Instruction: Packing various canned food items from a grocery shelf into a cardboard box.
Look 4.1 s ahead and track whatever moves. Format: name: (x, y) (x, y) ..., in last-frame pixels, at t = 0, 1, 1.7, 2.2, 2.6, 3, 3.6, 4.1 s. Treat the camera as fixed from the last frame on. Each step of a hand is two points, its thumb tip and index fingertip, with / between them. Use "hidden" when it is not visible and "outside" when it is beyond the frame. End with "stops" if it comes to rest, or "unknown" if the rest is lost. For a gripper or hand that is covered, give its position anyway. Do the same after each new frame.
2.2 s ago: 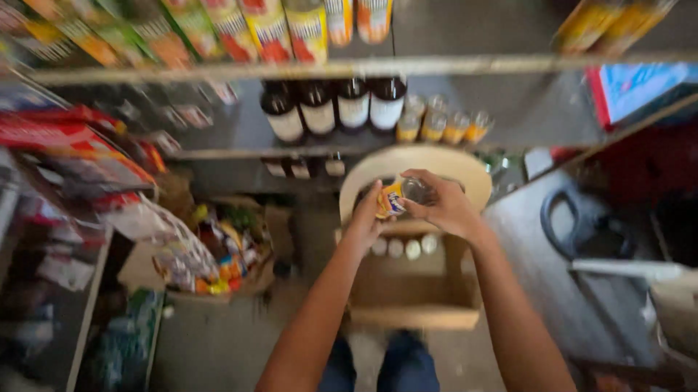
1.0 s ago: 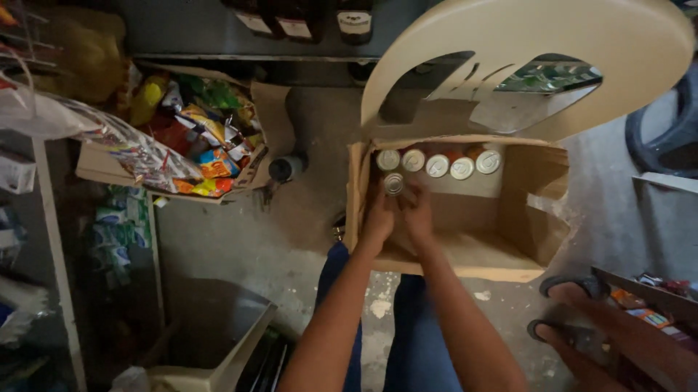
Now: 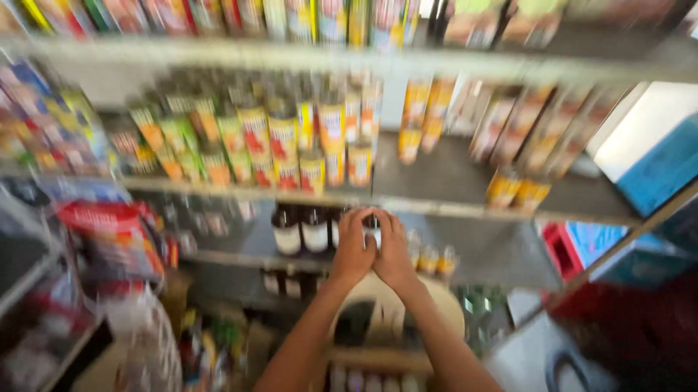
yellow-orange Argentina can: (360, 163) (369, 147) (392, 199) (390, 308) (382, 372) (376, 368) (366, 360) outside
left hand: (369, 238)/(370, 212) (380, 194)/(353, 160) (404, 223)/(380, 175) (404, 335)/(383, 278) outside/(372, 366) outside/(357, 375) outside/(362, 375) (368, 327)/(364, 303)
right hand: (371, 237)/(374, 210) (357, 163)/(380, 149) (395, 204)/(399, 181) (389, 300)/(386, 288) (380, 377)/(387, 360) (374, 377)/(386, 359) (368, 391)/(371, 365) (367, 315)/(361, 300)

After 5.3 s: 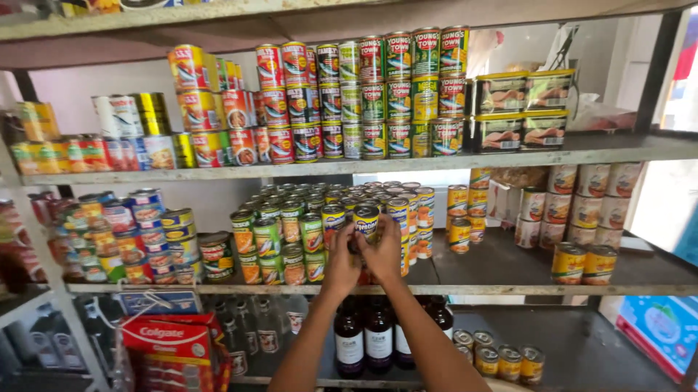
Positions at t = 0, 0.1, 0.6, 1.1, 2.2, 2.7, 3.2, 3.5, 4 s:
yellow-red Argentina corned beef can: (366, 223) (378, 221) (458, 246) (466, 254) (466, 254) (457, 247) (481, 246) stops
yellow-orange Argentina can: (379, 245) (379, 245) (379, 245) hidden (426, 254) (432, 256) (457, 252) (455, 248) (468, 247)
yellow-orange Argentina can: (386, 213) (386, 213) (386, 213) (386, 213) (396, 210) (412, 255) (436, 250) (434, 252) (461, 260)
left hand: (355, 256)/(352, 224) (367, 254)/(361, 221) (432, 276)/(428, 255) (400, 259)/(402, 231) (412, 226)/(407, 197) (422, 263)/(413, 238) (446, 259)/(438, 237) (441, 262)/(417, 227) (382, 234)/(388, 203)
right hand: (358, 235)/(377, 216) (371, 232)/(395, 211) (450, 255)/(468, 231) (407, 257)/(415, 238) (415, 271)/(439, 234) (423, 269)/(434, 239) (447, 267)/(458, 235) (452, 257)/(456, 222) (387, 250)/(404, 234)

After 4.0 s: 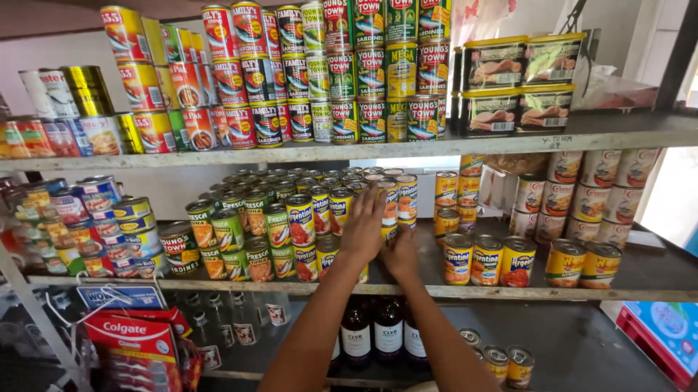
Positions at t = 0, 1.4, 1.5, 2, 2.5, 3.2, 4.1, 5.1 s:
yellow-orange Argentina can: hidden (408, 254) (410, 252) (422, 254) (435, 249) stops
yellow-orange Argentina can: hidden (389, 240) (390, 243) (400, 248) (409, 255) stops
yellow-orange Argentina can: hidden (387, 192) (387, 192) (387, 192) (396, 189) (378, 201) (401, 227) (391, 247)
yellow-orange Argentina can: hidden hidden hidden (380, 224) (390, 229) (375, 243) hidden (364, 245)
left hand: (374, 225)/(380, 191) (393, 253)/(383, 223) (396, 258)/(386, 228) (408, 260)/(397, 232) (395, 250)/(375, 229) (391, 248)/(352, 225) (368, 251)/(367, 222) (375, 261)/(377, 231)
right hand: (379, 242)/(400, 225) (405, 269)/(407, 227) (406, 268)/(406, 227) (423, 273)/(415, 226) (385, 208)/(421, 169) (366, 228)/(393, 195) (387, 252)/(414, 205) (386, 263)/(393, 213)

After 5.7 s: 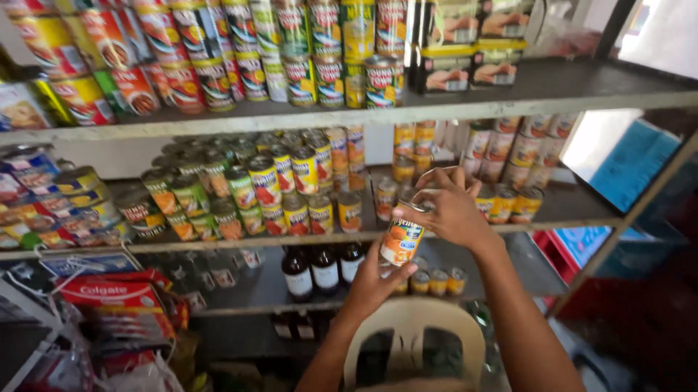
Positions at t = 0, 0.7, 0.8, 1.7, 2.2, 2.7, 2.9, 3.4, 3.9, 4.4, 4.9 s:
yellow-orange Argentina can: (404, 234) outside outside (414, 390) outside outside stops
yellow-orange Argentina can: (349, 211) (349, 211) (349, 211) (349, 211) (349, 211) (349, 211) (349, 211) (350, 213) (398, 312) (436, 380) (420, 371)
left hand: (412, 267)/(391, 229) outside outside outside/(411, 390) outside/(410, 377) (370, 254)/(361, 228) (353, 241)/(341, 217) (360, 253)/(331, 225) (402, 349)/(390, 315) outside outside
right hand: (398, 219)/(418, 209) (443, 388)/(438, 372) outside/(445, 379) outside/(415, 390) outside (372, 243)/(370, 222) (342, 221)/(347, 187) (345, 221)/(364, 198) (406, 323)/(406, 306) outside/(446, 389) outside/(428, 383)

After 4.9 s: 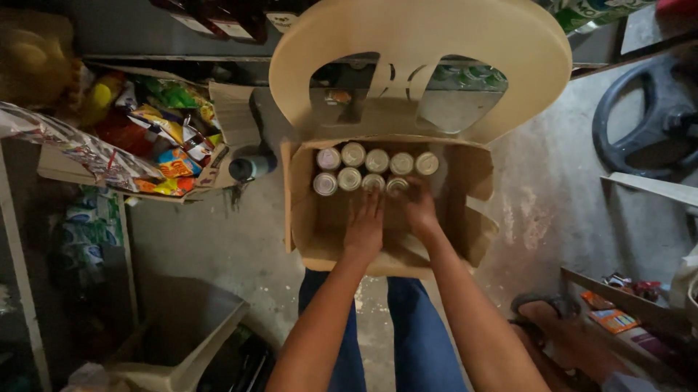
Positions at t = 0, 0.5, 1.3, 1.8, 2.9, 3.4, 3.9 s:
yellow-orange Argentina can: hidden hidden hidden hidden (356, 234) (337, 189) (316, 249)
yellow-orange Argentina can: (397, 187) (391, 237) stops

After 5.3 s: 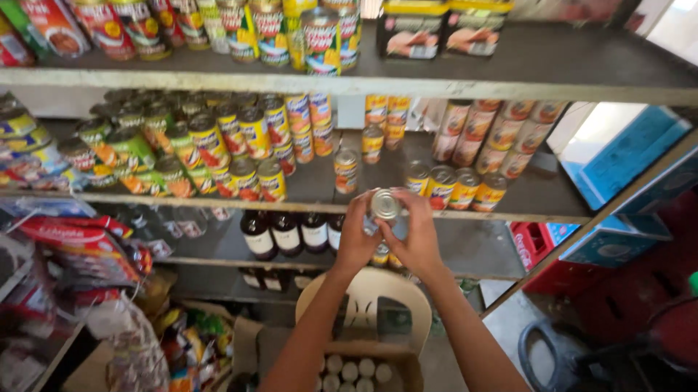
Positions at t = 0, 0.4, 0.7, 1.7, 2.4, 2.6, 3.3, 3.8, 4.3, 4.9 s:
yellow-orange Argentina can: (416, 180) hidden hidden hidden (409, 198) (407, 201) (376, 303) (374, 377) (360, 369) hidden
yellow-orange Argentina can: (384, 207) (356, 311) (360, 354) hidden hidden hidden (337, 366) (337, 366) (337, 366) hidden
left hand: (387, 221)/(375, 190) (353, 330)/(351, 302) (339, 379)/(336, 363) (352, 383)/(351, 360) (400, 226)/(394, 195) (406, 229)/(389, 193) (384, 319)/(370, 273) outside/(345, 373) outside/(354, 369) (361, 361)/(360, 333)
right hand: (379, 222)/(395, 194) (350, 323)/(358, 298) (352, 365)/(363, 342) (368, 381)/(365, 355) (413, 199)/(418, 179) (414, 196)/(415, 183) (371, 316)/(372, 285) (365, 380)/(380, 364) (366, 373)/(363, 359) (369, 351)/(365, 332)

